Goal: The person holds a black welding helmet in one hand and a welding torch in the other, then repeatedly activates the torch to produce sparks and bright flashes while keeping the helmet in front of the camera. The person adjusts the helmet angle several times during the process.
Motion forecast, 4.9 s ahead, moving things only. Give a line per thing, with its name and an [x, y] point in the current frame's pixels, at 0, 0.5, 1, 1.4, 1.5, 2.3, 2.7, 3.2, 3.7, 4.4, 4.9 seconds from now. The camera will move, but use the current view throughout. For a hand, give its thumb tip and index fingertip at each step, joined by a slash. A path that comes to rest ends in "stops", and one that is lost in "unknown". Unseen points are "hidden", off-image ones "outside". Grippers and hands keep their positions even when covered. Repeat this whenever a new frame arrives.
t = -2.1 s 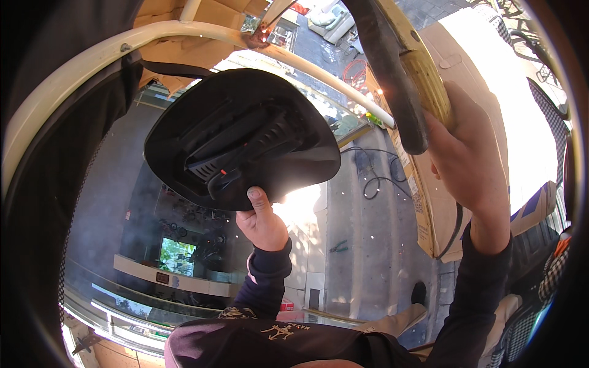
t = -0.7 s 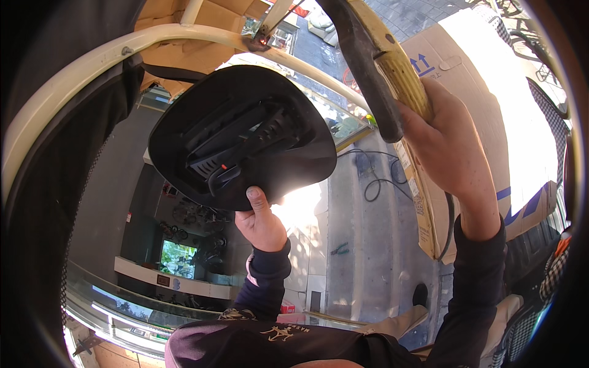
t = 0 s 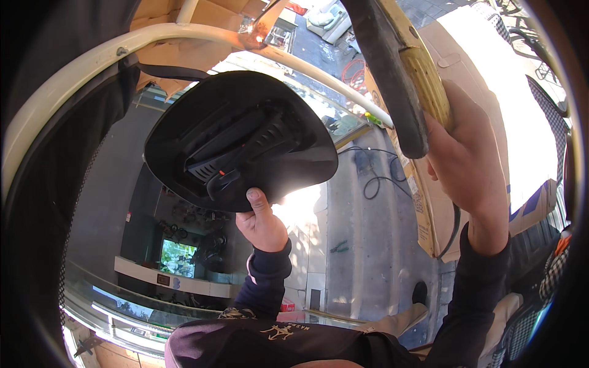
yellow and black welding torch (electrode holder): [412, 66] [400, 64] [395, 63] [391, 63] [389, 63] [388, 62] [388, 61] [385, 60] [385, 61] [385, 60] [379, 60]
right hand: [416, 103]/[415, 104] [404, 103]/[411, 104] [401, 105]/[409, 103] [398, 106]/[406, 104] [396, 106]/[405, 106] [396, 106]/[404, 104] [396, 106]/[404, 104] [391, 105]/[402, 105] [392, 106]/[402, 106] [391, 104]/[401, 105] [386, 106]/[398, 104]

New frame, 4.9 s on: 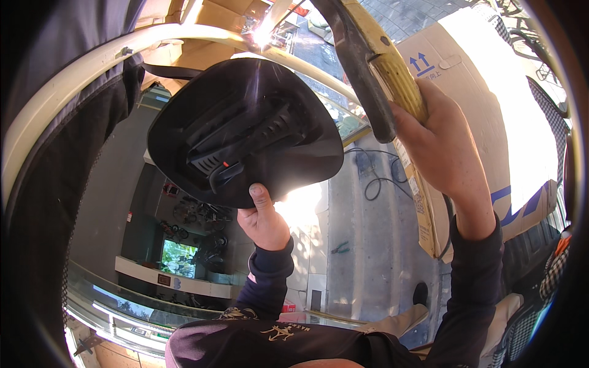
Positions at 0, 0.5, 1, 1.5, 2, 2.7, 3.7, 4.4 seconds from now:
yellow and black welding torch (electrode holder): [382, 63] [402, 69] [388, 65] [386, 65] [386, 65] [383, 65] [396, 69] [386, 66]
right hand: [389, 107]/[400, 105] [407, 114]/[411, 108] [393, 109]/[404, 104] [391, 109]/[402, 106] [395, 109]/[402, 104] [389, 109]/[400, 105] [399, 113]/[409, 106] [393, 110]/[402, 104]

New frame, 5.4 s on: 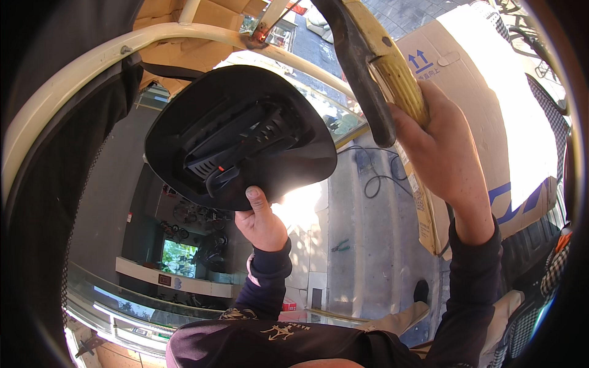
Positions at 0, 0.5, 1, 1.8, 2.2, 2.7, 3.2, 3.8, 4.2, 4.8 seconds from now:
yellow and black welding torch (electrode holder): [383, 64] hidden hidden [398, 69] [390, 70] [385, 68] [381, 68] stops

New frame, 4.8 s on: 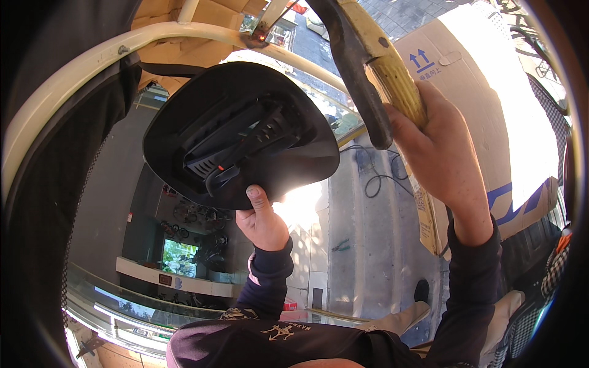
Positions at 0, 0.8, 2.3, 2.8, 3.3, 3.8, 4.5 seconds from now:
black welding helmet: [241, 136] [236, 141] [237, 141] [238, 140] [238, 139] [232, 148] [228, 162]
yellow and black welding torch (electrode holder): [380, 66] [391, 71] [378, 66] [377, 66] [374, 64] [397, 94] [404, 110]
left hand: [252, 189]/[259, 176] [249, 193]/[255, 176] [248, 192]/[257, 178] [249, 191]/[257, 177] [249, 191]/[257, 176] [247, 197]/[255, 177] [249, 208]/[256, 186]
right hand: [385, 111]/[398, 105] [396, 117]/[405, 109] [383, 112]/[396, 107] [383, 110]/[396, 107] [383, 110]/[395, 108] [385, 122]/[388, 135] [399, 159]/[399, 152]

